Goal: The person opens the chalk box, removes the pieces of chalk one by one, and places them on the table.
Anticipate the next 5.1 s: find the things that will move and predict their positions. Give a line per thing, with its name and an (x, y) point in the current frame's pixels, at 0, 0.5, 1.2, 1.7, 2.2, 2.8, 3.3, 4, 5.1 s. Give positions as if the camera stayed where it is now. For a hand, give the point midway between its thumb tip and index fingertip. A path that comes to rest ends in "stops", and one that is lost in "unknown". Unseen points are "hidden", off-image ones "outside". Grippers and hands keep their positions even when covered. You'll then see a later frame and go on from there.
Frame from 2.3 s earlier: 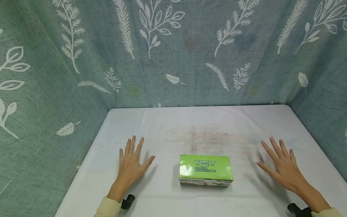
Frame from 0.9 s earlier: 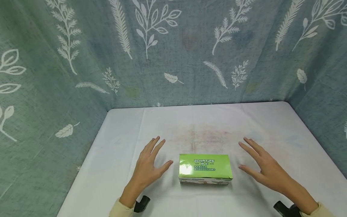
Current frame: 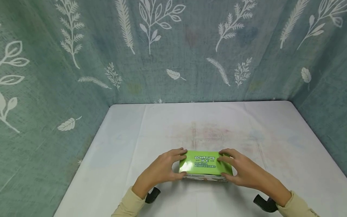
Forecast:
left hand: (180, 164) (179, 165) (181, 166) (182, 163) (182, 160) (177, 152) (188, 156) (176, 152) (180, 158)
right hand: (212, 167) (215, 166) (217, 166) (218, 166) (220, 164) (225, 158) (214, 161) (226, 155) (218, 159)

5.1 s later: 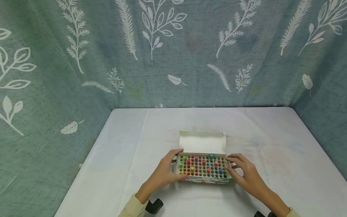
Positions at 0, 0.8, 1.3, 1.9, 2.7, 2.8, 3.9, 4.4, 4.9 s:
pale pink chalk stick: (216, 163) hidden hidden (220, 155) (235, 144) (237, 143) stops
right hand: (218, 164) (208, 164) (206, 162) (214, 151) (237, 142) (240, 141) (239, 142) (241, 143) (236, 145)

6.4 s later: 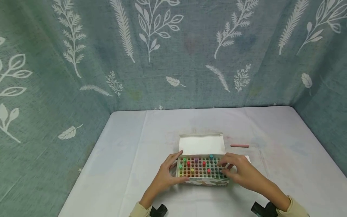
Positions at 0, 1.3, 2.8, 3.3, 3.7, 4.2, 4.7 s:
dark blue chalk stick: (221, 171) hidden (231, 153) (238, 146) (239, 146) (240, 146) (240, 150)
right hand: (212, 168) (210, 169) (230, 151) (239, 145) (241, 145) (241, 146) (241, 149)

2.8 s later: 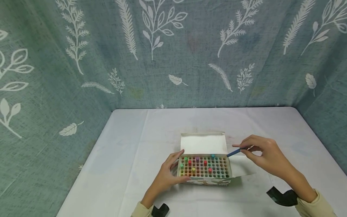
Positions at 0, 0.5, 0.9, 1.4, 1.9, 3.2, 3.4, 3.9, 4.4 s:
dark blue chalk stick: (235, 152) (242, 144) (242, 145) (243, 146) (243, 149) (243, 145) stops
right hand: (233, 150) (242, 145) (243, 145) (243, 146) (243, 149) (237, 144) (231, 146) (220, 152) (208, 155)

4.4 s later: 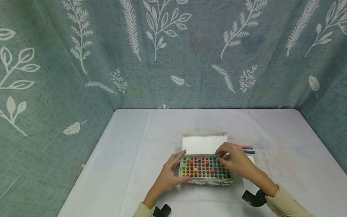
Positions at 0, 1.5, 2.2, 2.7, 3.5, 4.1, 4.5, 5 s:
teal chalk stick: (215, 157) (213, 156) (214, 155) (216, 152) (233, 144) (242, 145) (244, 148) (246, 153)
right hand: (209, 157) (204, 157) (204, 155) (209, 149) (234, 142) (244, 144) (247, 146) (248, 150)

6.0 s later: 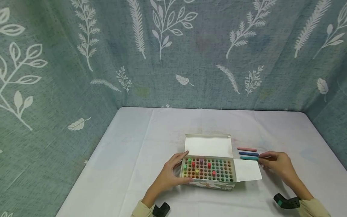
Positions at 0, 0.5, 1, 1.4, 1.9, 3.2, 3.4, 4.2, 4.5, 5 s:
green-lidded chalk box: hidden (208, 172) (205, 170) (202, 168) stops
coral red chalk stick: (214, 173) (214, 173) (214, 173) (214, 173) (214, 173) (206, 169) (206, 167) (227, 154) (237, 152) (248, 151)
right hand: (252, 158) (251, 153) (241, 148) (226, 151) (206, 160) (196, 169) (197, 167) (225, 151) (236, 150) (251, 149)

